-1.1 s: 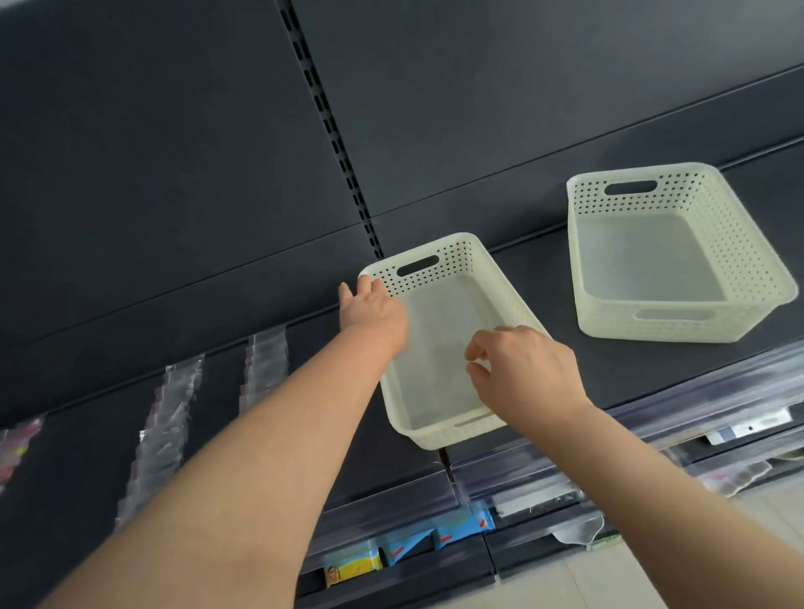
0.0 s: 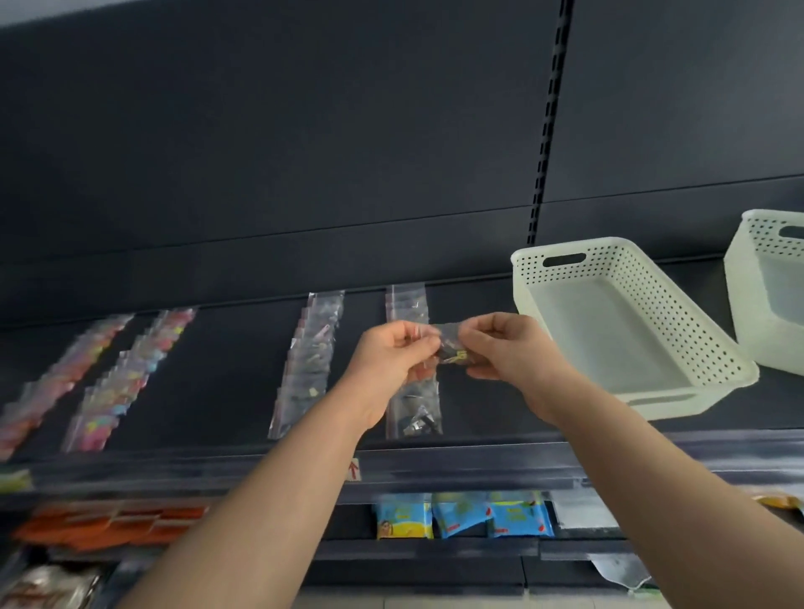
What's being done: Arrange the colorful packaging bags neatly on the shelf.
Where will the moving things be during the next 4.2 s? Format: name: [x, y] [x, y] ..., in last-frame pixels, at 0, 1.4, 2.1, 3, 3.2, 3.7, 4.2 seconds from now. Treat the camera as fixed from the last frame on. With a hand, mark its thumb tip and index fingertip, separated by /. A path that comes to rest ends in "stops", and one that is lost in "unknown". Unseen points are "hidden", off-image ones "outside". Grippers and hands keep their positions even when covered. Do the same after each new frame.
small clear zip bag with gold items: [450, 345] [409, 414] [415, 416] stops
white perforated plastic basket: [622, 329] [622, 329] [622, 329] [622, 329] [622, 329] [606, 334] [699, 324]
left hand: [435, 345]/[440, 340] [397, 410]/[389, 422] [403, 417]/[392, 417] [399, 395]/[385, 397] [410, 385]/[417, 386] [587, 356]/[559, 360] [658, 340]/[641, 345]
right hand: [461, 333]/[459, 336] [414, 413]/[430, 394] [429, 421]/[443, 388] [438, 397]/[447, 381] [482, 383]/[471, 368] [653, 366]/[641, 356] [771, 359]/[755, 391]

